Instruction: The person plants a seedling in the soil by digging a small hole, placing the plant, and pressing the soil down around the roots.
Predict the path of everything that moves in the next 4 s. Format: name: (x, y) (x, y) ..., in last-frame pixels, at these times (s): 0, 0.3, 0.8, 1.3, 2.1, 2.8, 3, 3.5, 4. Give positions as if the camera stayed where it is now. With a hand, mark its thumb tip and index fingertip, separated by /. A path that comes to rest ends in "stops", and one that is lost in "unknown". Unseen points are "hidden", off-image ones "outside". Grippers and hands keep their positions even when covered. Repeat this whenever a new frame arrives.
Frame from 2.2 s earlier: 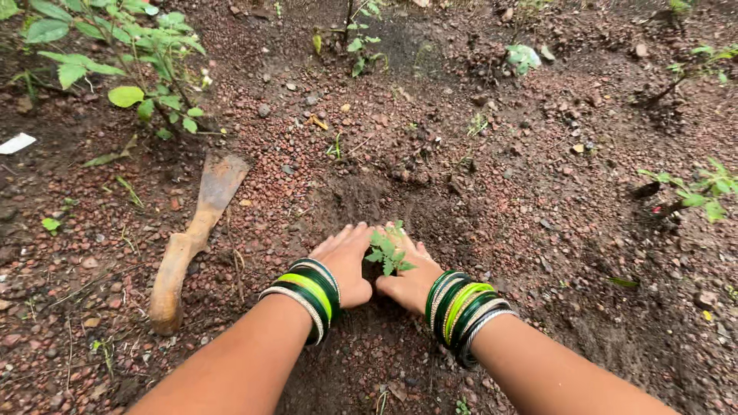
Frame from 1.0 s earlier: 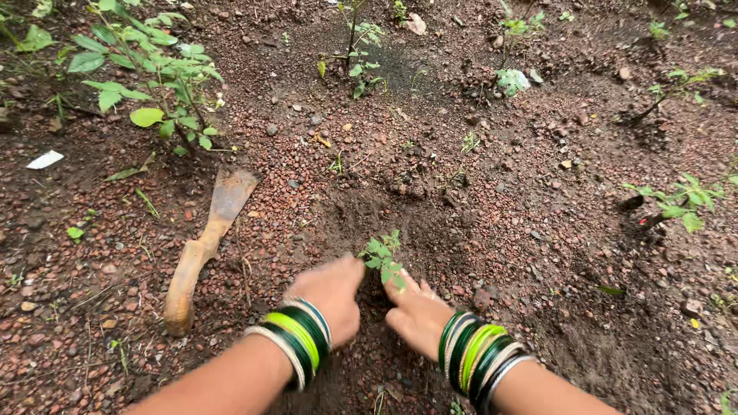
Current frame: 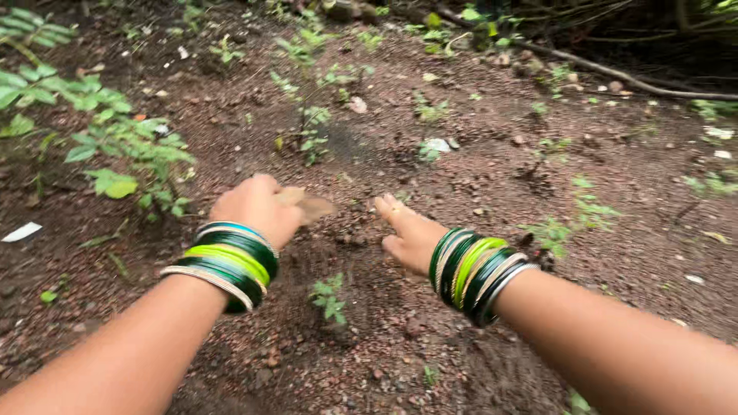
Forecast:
rusty wooden-handled digging blade: (300, 204) (463, 194) (611, 198) (610, 183) hidden hidden hidden hidden hidden
left hand: (295, 198)/(279, 201) (428, 184)/(406, 176) (525, 208)/(525, 205) (561, 192)/(539, 174) (537, 198)/(526, 199) (535, 201)/(518, 198) (530, 202)/(515, 199) (523, 211)/(512, 210) (526, 208)/(516, 207)
right hand: (389, 238)/(382, 198) (493, 219)/(480, 177) (557, 183)/(558, 155) (571, 171)/(581, 164) (550, 163)/(529, 183) (524, 188)/(512, 184) (522, 185)/(510, 188) (515, 188)/(508, 193) (532, 183)/(522, 191)

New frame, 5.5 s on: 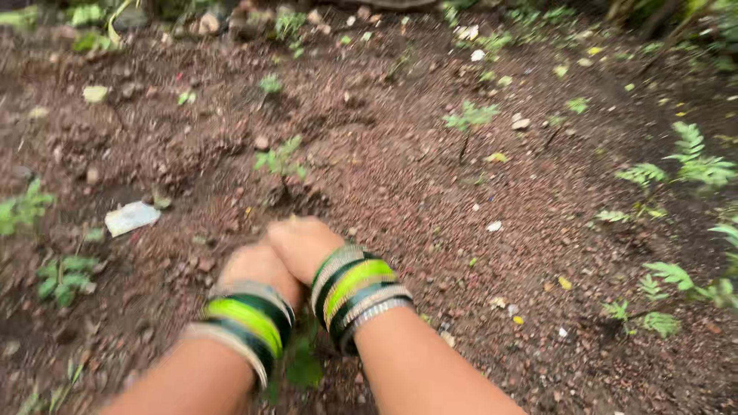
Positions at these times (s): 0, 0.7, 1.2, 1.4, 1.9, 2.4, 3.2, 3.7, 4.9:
rusty wooden-handled digging blade: hidden (261, 284) (268, 372) (160, 297) (252, 288) (263, 294) (282, 274) (294, 261) hidden
left hand: (296, 250)/(287, 256) (168, 337)/(160, 289) (121, 369)/(109, 325) (107, 321)/(93, 272) (237, 291)/(250, 287) (240, 321)/(255, 293) (285, 284)/(284, 282) (296, 277)/(293, 262) (272, 275)/(274, 271)
right hand: (274, 243)/(275, 244) (442, 261)/(449, 254) (465, 295)/(462, 267) (420, 238)/(431, 246) (311, 207)/(324, 218) (282, 213)/(286, 226) (308, 201)/(308, 220) (314, 175)/(325, 193) (317, 215)/(311, 232)

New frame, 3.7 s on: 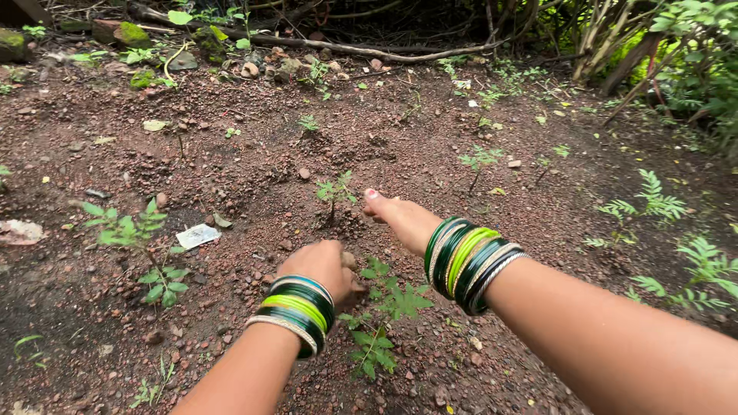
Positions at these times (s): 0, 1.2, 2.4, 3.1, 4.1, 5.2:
left hand: (353, 281)/(347, 268) (329, 280)/(328, 277) (334, 272)/(327, 272) (349, 271)/(343, 268) (346, 276)/(340, 266) (356, 287)/(346, 275)
right hand: (371, 195)/(369, 211) (361, 230)/(348, 246) (335, 236)/(319, 254) (347, 241)/(335, 251) (348, 235)/(341, 248) (352, 247)/(346, 263)

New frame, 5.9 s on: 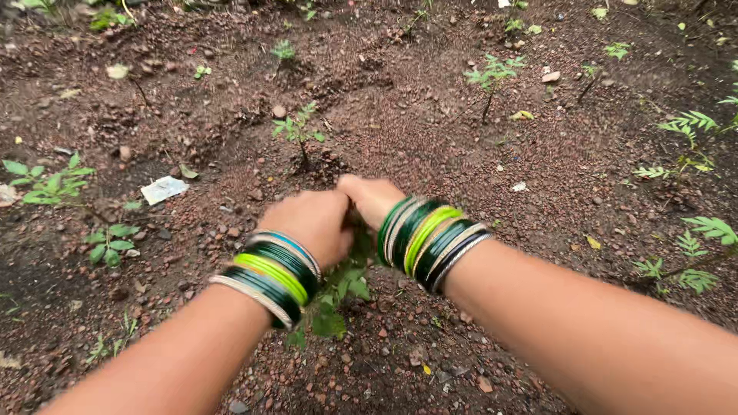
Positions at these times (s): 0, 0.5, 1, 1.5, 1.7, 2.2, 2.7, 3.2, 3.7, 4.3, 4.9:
rusty wooden-handled digging blade: hidden (353, 211) (358, 210) (354, 226) hidden hidden hidden hidden hidden (280, 243) (295, 242)
left hand: (343, 233)/(336, 222) (345, 228)/(337, 220) (347, 216)/(337, 210) (342, 222)/(331, 219) (347, 228)/(341, 228) (340, 240)/(331, 238) (343, 235)/(333, 231) (328, 238)/(318, 228) (319, 235)/(313, 223) (275, 235)/(273, 231) (296, 256)/(287, 248)
right hand: (345, 185)/(345, 209) (345, 188)/(346, 196) (342, 176)/(343, 194) (336, 189)/(331, 201) (341, 196)/(337, 207) (331, 203)/(327, 217) (335, 193)/(329, 205) (321, 200)/(315, 214) (317, 191)/(314, 206) (302, 170)/(297, 200) (314, 173)/(316, 193)

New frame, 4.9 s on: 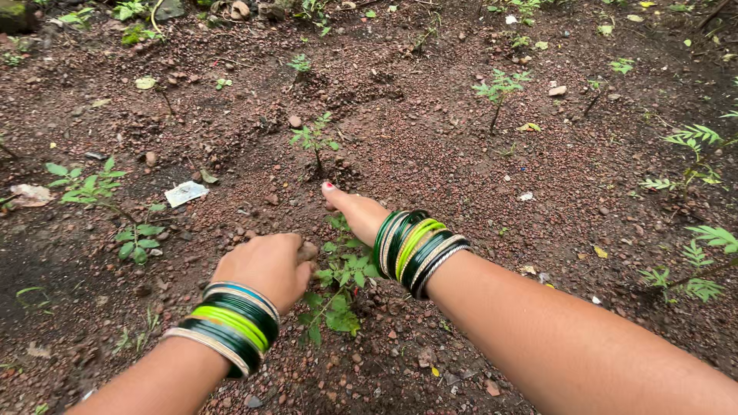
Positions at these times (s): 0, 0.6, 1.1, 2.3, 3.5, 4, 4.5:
rusty wooden-handled digging blade: (308, 251) (286, 246) (277, 228) (168, 309) stops
left hand: (309, 265)/(300, 258) (278, 258)/(269, 246) (267, 242)/(256, 218) (316, 248)/(305, 229) (329, 277)/(334, 250) (314, 251)/(311, 235) (345, 255)/(340, 224)
right hand: (327, 185)/(328, 204) (335, 188)/(341, 203) (341, 193)/(341, 204) (350, 239)/(349, 235) (354, 271)/(349, 247) (379, 224)/(377, 207) (360, 271)/(356, 232)

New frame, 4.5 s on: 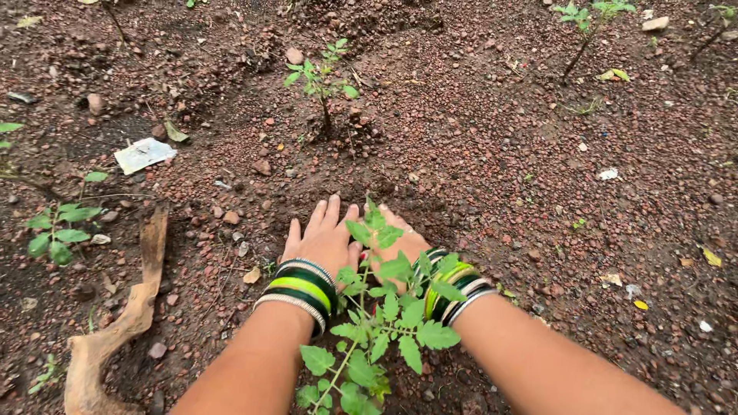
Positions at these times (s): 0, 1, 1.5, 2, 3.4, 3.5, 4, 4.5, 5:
left hand: (356, 249)/(349, 207) (331, 320)/(330, 299) (341, 258)/(334, 245) (324, 305)/(345, 272) (341, 267)/(341, 231) (358, 264)/(350, 221) (367, 264)/(371, 233) (340, 313)/(346, 278) (351, 325)/(338, 307)
right hand: (372, 263)/(368, 214) (380, 289)/(372, 272) (372, 271)/(371, 256) (376, 296)/(371, 282) (406, 224)/(413, 194) (399, 228)/(410, 195) (384, 265)/(369, 247) (381, 294)/(377, 282) (414, 284)/(409, 269)

